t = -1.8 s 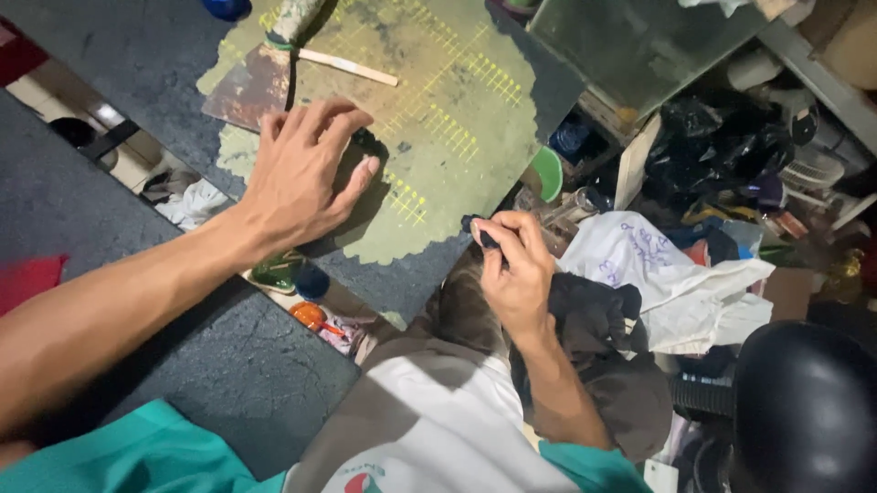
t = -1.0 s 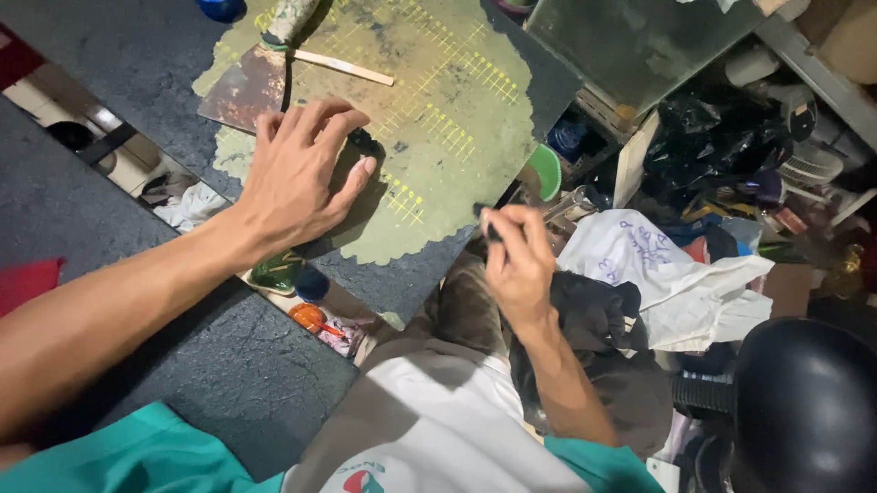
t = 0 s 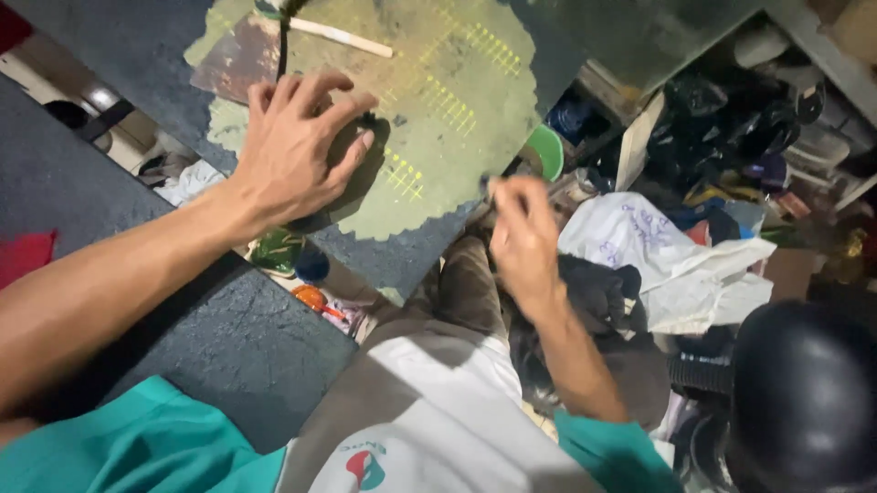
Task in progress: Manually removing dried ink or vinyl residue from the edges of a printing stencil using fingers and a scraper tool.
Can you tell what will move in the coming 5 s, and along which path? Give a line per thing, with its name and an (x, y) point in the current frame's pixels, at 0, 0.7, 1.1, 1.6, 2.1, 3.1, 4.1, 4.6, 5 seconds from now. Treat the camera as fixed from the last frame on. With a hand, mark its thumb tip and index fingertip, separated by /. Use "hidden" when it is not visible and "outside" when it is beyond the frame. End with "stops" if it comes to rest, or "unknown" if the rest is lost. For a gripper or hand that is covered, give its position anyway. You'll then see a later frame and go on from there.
large black rubbery residue lump: (491, 189) (496, 195) (500, 189) (482, 208) (497, 200) (489, 216) (509, 157) (461, 167) (459, 204)
left hand: (369, 135)/(371, 101) (369, 138)/(371, 102) (369, 138)/(371, 101) (368, 134)/(369, 98) (368, 136)/(370, 99) (368, 136)/(369, 98) (388, 168)/(398, 138) (386, 161)/(390, 139) (388, 163)/(397, 145)
right hand: (511, 205)/(493, 182) (521, 203)/(490, 192) (526, 203)/(491, 177) (513, 208)/(478, 200) (505, 207)/(491, 188) (505, 221)/(482, 202) (500, 158)/(482, 141) (491, 210)/(454, 190) (487, 223)/(443, 219)

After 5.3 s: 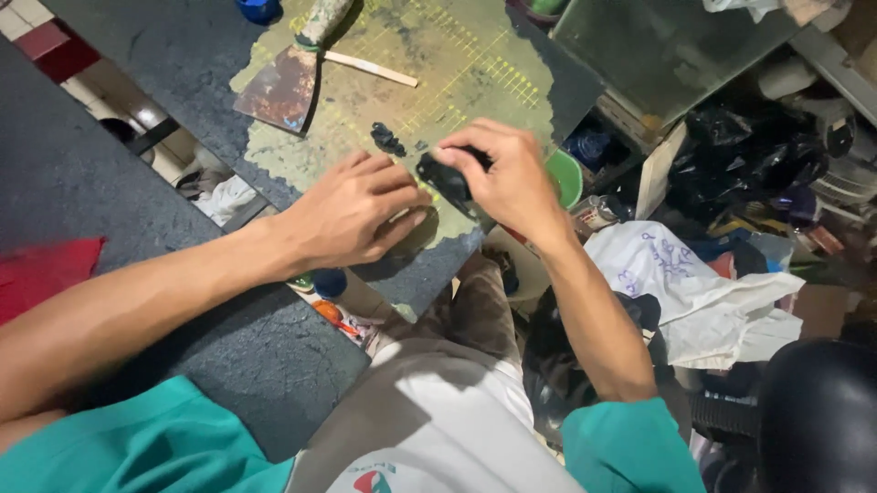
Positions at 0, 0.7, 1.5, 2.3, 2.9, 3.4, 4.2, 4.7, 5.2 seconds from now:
large black rubbery residue lump: (449, 175) (446, 157) (436, 173) stops
left hand: (423, 215)/(421, 206) (420, 172)/(434, 146) (438, 303)/(444, 247) (442, 302)/(439, 256) (438, 301)/(452, 227) (438, 303)/(445, 254) (444, 300)/(443, 252) (440, 301)/(441, 255) (441, 304)/(443, 242)
right hand: (441, 155)/(437, 152) (463, 268)/(479, 212) (470, 252)/(465, 234) (464, 256)/(458, 235) (465, 256)/(462, 233) (461, 257)/(459, 236) (462, 255)/(454, 241) (463, 254)/(457, 242) (456, 255)/(447, 235)

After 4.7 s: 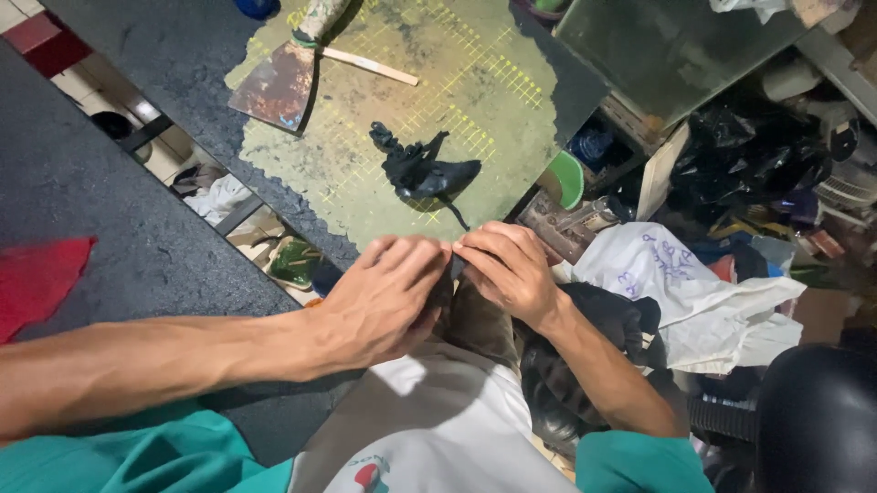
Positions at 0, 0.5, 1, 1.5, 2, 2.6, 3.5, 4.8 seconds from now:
left hand: (437, 308)/(439, 262) (438, 311)/(441, 248) (438, 310)/(442, 263) (437, 308)/(446, 255) (434, 309)/(438, 274) (437, 309)/(438, 271) (445, 300)/(438, 242) (441, 308)/(430, 242)

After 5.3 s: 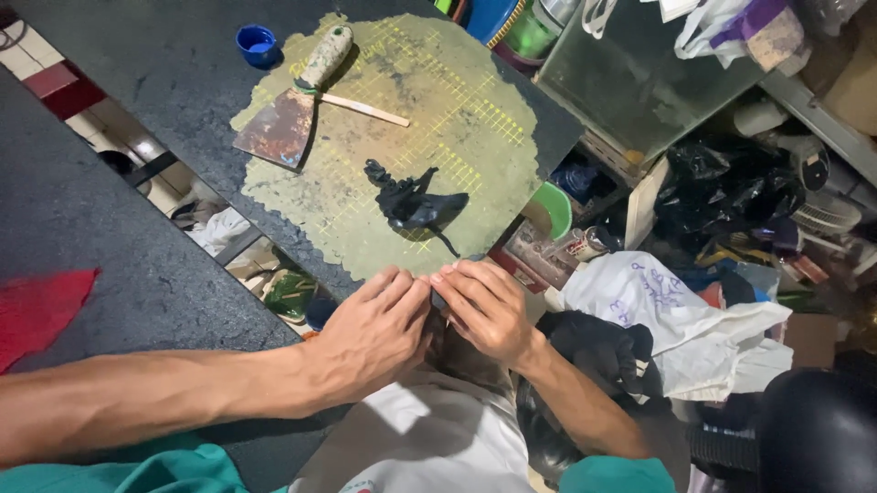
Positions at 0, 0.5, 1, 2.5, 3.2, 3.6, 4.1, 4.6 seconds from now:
left hand: (430, 332)/(423, 292) (422, 343)/(411, 276) (429, 334)/(414, 289) (431, 319)/(429, 296) (432, 338)/(422, 281) (437, 331)/(421, 282) (428, 321)/(420, 302) (435, 332)/(415, 308)

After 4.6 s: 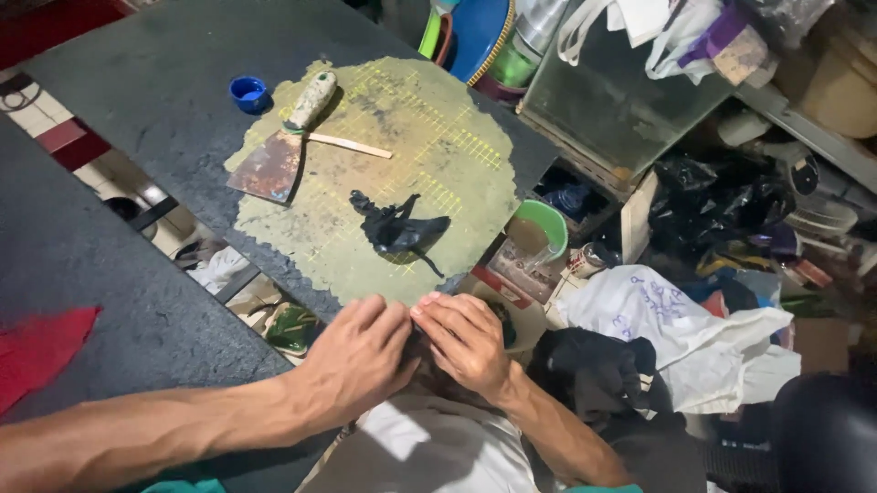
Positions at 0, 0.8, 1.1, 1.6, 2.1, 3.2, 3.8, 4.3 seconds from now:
left hand: (422, 352)/(401, 329) (408, 372)/(393, 320) (409, 368)/(395, 326) (406, 374)/(397, 329) (409, 376)/(410, 308) (412, 370)/(409, 332) (404, 408)/(417, 292) (409, 406)/(415, 281)
right hand: (432, 333)/(415, 310) (423, 333)/(404, 307) (421, 332)/(403, 314) (418, 337)/(405, 323) (427, 319)/(420, 289) (436, 319)/(423, 277) (435, 313)/(434, 298) (439, 312)/(425, 283)

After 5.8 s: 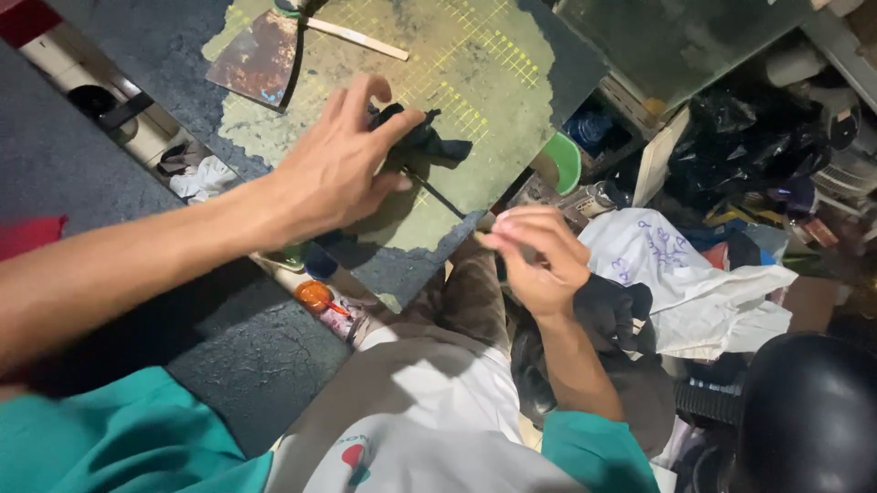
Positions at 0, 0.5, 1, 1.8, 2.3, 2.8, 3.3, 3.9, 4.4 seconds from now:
large black rubbery residue lump: (428, 142) (472, 132) (553, 96) outside (450, 144) (469, 125) (481, 109) (496, 119) (491, 117)
small crumpled black residue scrap: (382, 115) (393, 117) (404, 119) (390, 76) (359, 80) hidden hidden hidden hidden
left hand: (403, 182)/(419, 112) (433, 106)/(471, 107) (393, 114)/(399, 76) (375, 113)/(394, 87) (366, 97)/(367, 73) (437, 115)/(446, 110) (466, 96)/(444, 76) (472, 119)/(477, 70) (472, 100)/(469, 83)
right hand: (479, 234)/(503, 224) (485, 123)/(505, 98) (599, 52)/(593, 84) outside (433, 142)/(441, 146) (489, 99)/(488, 85) (481, 120)/(482, 91) (495, 111)/(495, 108) (471, 120)/(485, 126)

